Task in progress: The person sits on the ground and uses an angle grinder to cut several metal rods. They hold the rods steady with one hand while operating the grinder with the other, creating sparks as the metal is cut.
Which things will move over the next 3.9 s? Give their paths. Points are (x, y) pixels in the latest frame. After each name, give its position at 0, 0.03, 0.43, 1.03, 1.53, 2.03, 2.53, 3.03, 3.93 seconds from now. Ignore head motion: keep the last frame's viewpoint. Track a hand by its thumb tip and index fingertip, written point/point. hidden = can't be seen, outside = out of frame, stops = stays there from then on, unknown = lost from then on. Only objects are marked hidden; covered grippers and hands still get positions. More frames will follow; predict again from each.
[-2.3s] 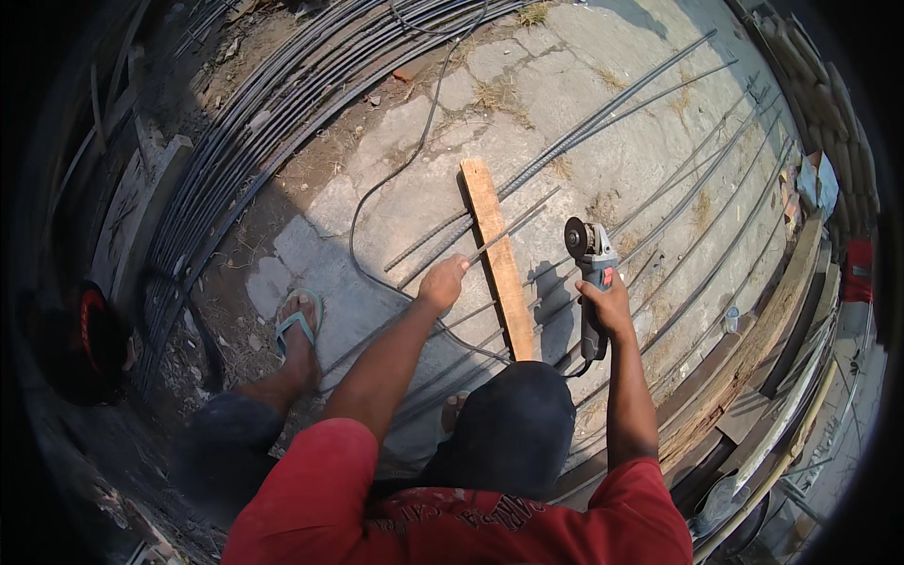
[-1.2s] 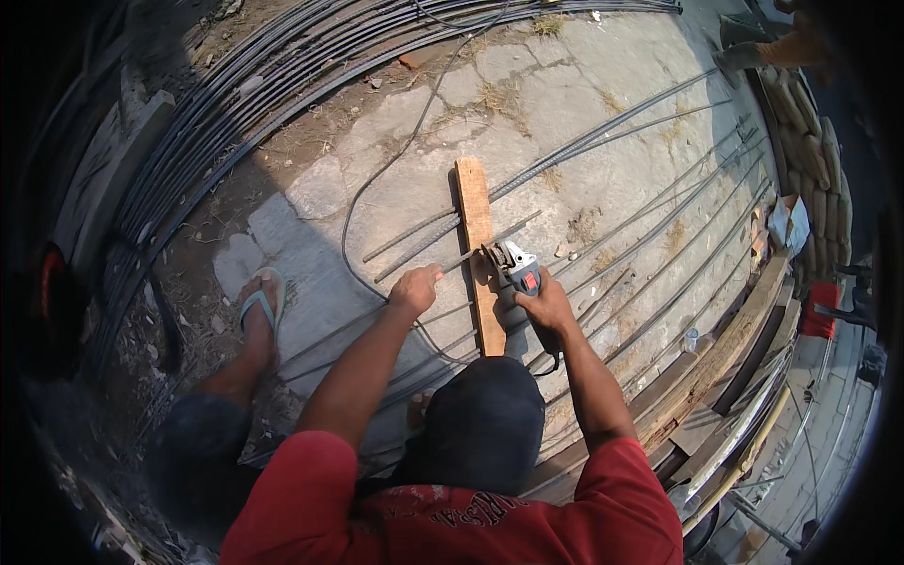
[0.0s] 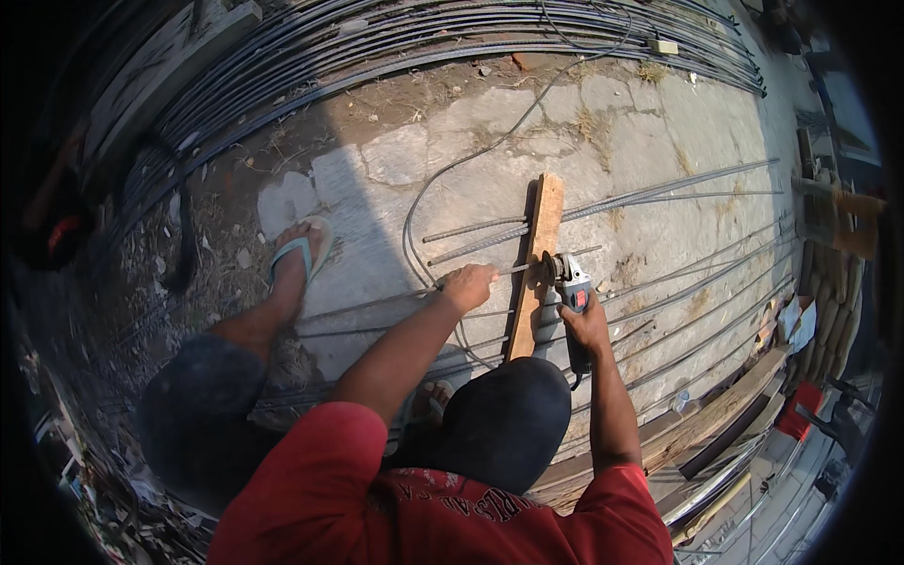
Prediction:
left hand: (492, 278)/(495, 277) (492, 278)/(494, 277) (491, 280)/(498, 277) (494, 281)/(500, 278) (517, 308)/(509, 286) (559, 358)/(540, 322) (491, 278)/(489, 276) stops
right hand: (564, 308)/(577, 294) (565, 308)/(577, 294) (565, 305)/(580, 289) (567, 302)/(579, 288) (592, 291)/(573, 296) (592, 283)/(562, 292) (572, 303)/(586, 288) stops

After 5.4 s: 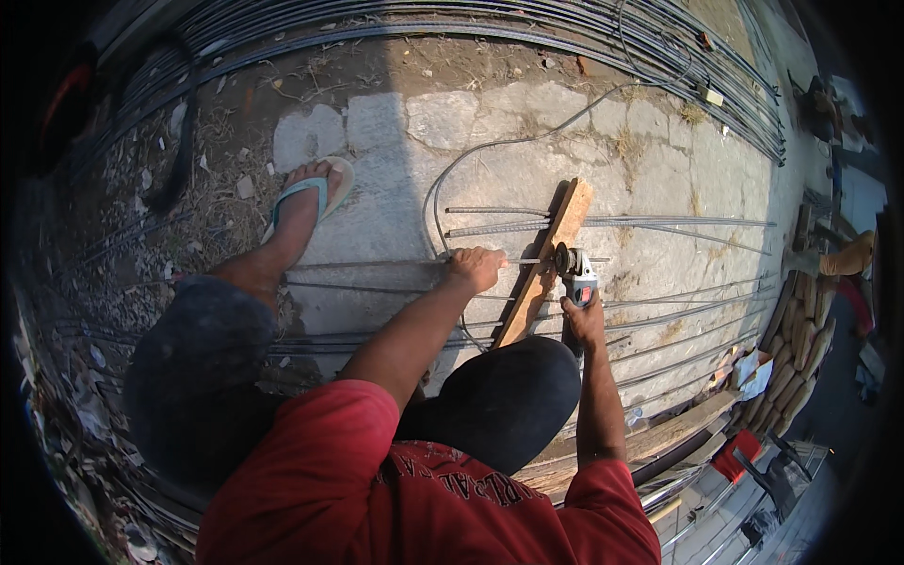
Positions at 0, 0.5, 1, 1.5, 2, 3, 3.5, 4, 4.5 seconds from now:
grey corded angle grinder: (579, 297) (579, 305) (580, 301) (579, 303) (581, 306) (585, 341) (559, 395) (534, 351) (514, 311)
thin steel rebar rod: (483, 261) (485, 261) (483, 260) (482, 260) (484, 261) (437, 254) (432, 257) (451, 272) (446, 264)
left hand: (500, 263)/(499, 261) (499, 263)/(500, 262) (499, 263)/(499, 262) (499, 262)/(499, 261) (501, 261)/(501, 260) (444, 254)/(431, 253) (440, 261)/(422, 257) (462, 272)/(445, 273) (458, 266)/(442, 266)
right hand: (566, 300)/(578, 290) (565, 306)/(578, 296) (565, 303)/(578, 295) (564, 305)/(577, 296) (565, 308)/(578, 298) (586, 332)/(587, 328) (569, 384)/(562, 383) (538, 337)/(539, 339) (519, 300)/(519, 306)

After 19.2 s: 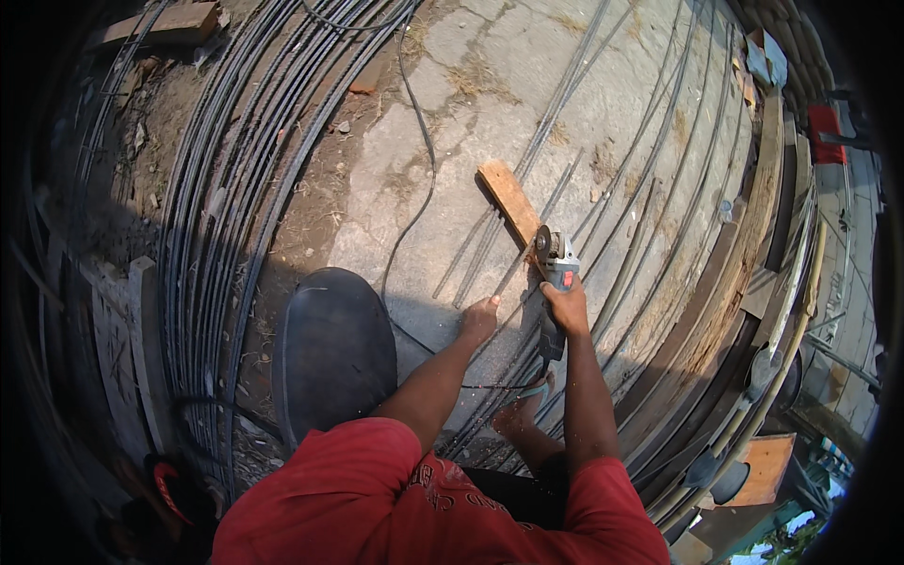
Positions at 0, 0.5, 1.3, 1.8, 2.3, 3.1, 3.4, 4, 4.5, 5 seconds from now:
grey corded angle grinder: (558, 288) (557, 290) (563, 281) (558, 285) (559, 292) (561, 280) (560, 285) (593, 267) (613, 243) (593, 253)
thin steel rebar rod: (492, 301) (492, 302) (494, 302) (490, 302) (493, 303) (492, 303) (491, 303) (485, 303) (493, 298) (499, 280)
left hand: (498, 296)/(495, 303) (498, 296)/(496, 304) (499, 296)/(496, 305) (498, 296)/(494, 303) (499, 297)/(496, 304) (498, 297)/(496, 304) (497, 296)/(495, 302) (490, 298)/(485, 302) (503, 289)/(496, 296) (507, 274)/(501, 278)
right hand: (545, 284)/(560, 271) (546, 288)/(559, 277) (547, 276)/(561, 265) (546, 283)/(560, 271) (545, 290)/(561, 278) (548, 276)/(559, 265) (545, 280)/(560, 269) (581, 268)/(586, 255) (603, 251)/(605, 227) (588, 263)/(592, 237)

